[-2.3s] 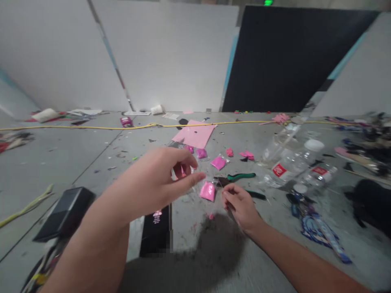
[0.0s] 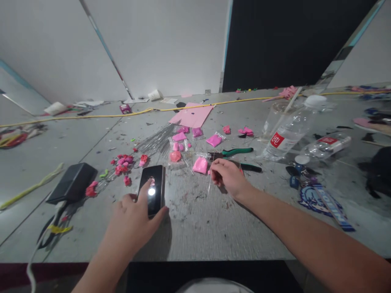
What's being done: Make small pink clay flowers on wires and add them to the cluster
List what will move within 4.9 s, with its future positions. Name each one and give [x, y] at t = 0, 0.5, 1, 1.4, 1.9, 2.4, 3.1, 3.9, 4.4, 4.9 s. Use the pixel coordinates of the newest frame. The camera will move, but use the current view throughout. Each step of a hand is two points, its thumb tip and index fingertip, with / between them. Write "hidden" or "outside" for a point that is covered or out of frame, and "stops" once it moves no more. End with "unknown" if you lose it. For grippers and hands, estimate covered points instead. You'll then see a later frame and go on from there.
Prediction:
black smartphone: [152, 190] [161, 175] [163, 175] [150, 187] [148, 195] [147, 185] stops
bag of light pink clay: [200, 165] [200, 165] [200, 165] [200, 165] [200, 165] [203, 166] [200, 172] [202, 170] [202, 174] [198, 170]
thin metal wire: [210, 182] [210, 170] [209, 167] hidden hidden hidden hidden hidden hidden hidden
left hand: [162, 203]/[146, 182] [172, 183]/[163, 163] [176, 174]/[162, 157] [162, 188]/[156, 158] [174, 174]/[166, 156] [202, 188]/[201, 177] [189, 176]/[197, 163] [201, 174]/[197, 182] [197, 176]/[189, 183] [204, 178]/[201, 167]
right hand: [211, 168]/[214, 172] [210, 168]/[214, 173] [212, 180]/[218, 182] [213, 196]/[219, 198] [209, 174]/[212, 175] [209, 156]/[206, 156] [206, 166]/[210, 171] [195, 177]/[207, 181] [203, 172]/[210, 177] [208, 171]/[206, 172]

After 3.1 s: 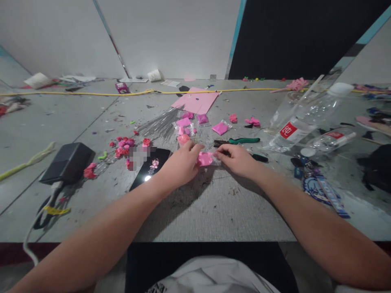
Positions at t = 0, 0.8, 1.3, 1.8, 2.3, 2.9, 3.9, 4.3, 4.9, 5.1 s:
bag of light pink clay: [206, 159] [210, 156] [211, 160] [206, 156] [207, 159] [204, 154] [204, 151] [204, 155] [202, 160] [205, 164]
left hand: [195, 162]/[203, 150] [209, 160]/[204, 169] [205, 162]/[197, 168] [212, 164]/[208, 154] [212, 166]/[206, 154] [211, 164]/[205, 151] unknown
right hand: [213, 153]/[216, 159] [204, 163]/[215, 167] [212, 158]/[218, 163] [216, 157]/[213, 159] [213, 163]/[215, 165] [221, 153]/[231, 151] [218, 155]/[216, 155] [217, 158]/[213, 153] [208, 169]/[207, 169] [209, 169]/[211, 172]

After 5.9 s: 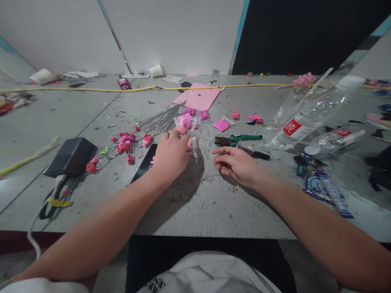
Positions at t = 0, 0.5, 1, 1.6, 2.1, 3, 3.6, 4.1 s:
black smartphone: [145, 164] [145, 164] [145, 164] [145, 164] [145, 164] [145, 164] [155, 163] [162, 162]
small pink clay piece: hidden [222, 155] [222, 163] [212, 164] [211, 164] [217, 153] [217, 155] [214, 154]
left hand: [191, 152]/[189, 140] [200, 163]/[204, 163] [219, 171]/[221, 173] [215, 163]/[218, 170] [213, 161]/[210, 170] [142, 174]/[129, 166] [151, 174]/[145, 160] [163, 169]/[153, 158]
right hand: [216, 159]/[214, 153] [222, 159]/[222, 153] [216, 165]/[222, 172] [212, 158]/[218, 161] [211, 175]/[213, 170] [216, 155]/[213, 152] [213, 156]/[215, 160] [210, 157]/[213, 160]

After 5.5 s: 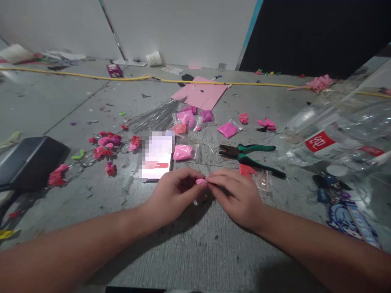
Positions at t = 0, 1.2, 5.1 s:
small pink clay piece: [201, 181] [199, 185] [193, 187]
left hand: [208, 184]/[207, 186] [208, 188]/[203, 190] [207, 167]/[207, 166]
right hand: [211, 186]/[205, 185] [212, 179]/[213, 185] [204, 186]/[206, 187]

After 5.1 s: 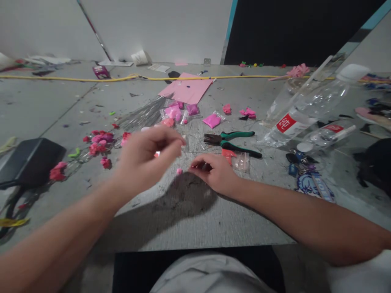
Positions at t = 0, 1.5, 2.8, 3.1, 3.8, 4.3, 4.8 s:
small pink clay piece: [179, 171] hidden [179, 156] [179, 157] [183, 156] stops
left hand: [183, 148]/[185, 149] [181, 161]/[182, 160] [180, 158]/[183, 158] [180, 158]/[183, 159] [187, 159]/[187, 156] [190, 156]/[189, 155] [189, 154]/[186, 154]
right hand: [188, 170]/[191, 171] [190, 170]/[190, 172] [192, 170]/[193, 169] [188, 177]/[192, 175] [187, 174]/[193, 175] [195, 164]/[191, 163] [191, 175]/[191, 175]

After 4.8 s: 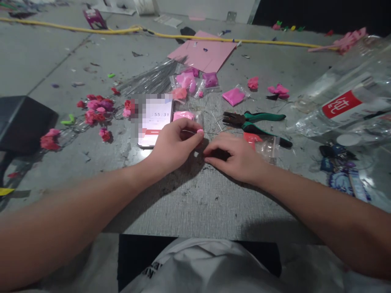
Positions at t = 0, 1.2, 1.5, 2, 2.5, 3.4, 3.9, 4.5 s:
small pink clay piece: [200, 132] [206, 120] [205, 121] [206, 123] [207, 125] [209, 127] [220, 132] [222, 134]
left hand: [205, 134]/[201, 133] [207, 120]/[206, 128] [208, 123]/[207, 120] [210, 124]/[212, 120] [208, 125]/[212, 121] [214, 128]/[214, 123] [223, 135]/[224, 132] [224, 136]/[222, 135]
right hand: [205, 159]/[206, 158] [210, 146]/[205, 148] [203, 160]/[204, 158] [215, 141]/[210, 139] [207, 150]/[207, 150] [218, 142]/[216, 145] [224, 136]/[221, 135] [225, 138]/[220, 135]

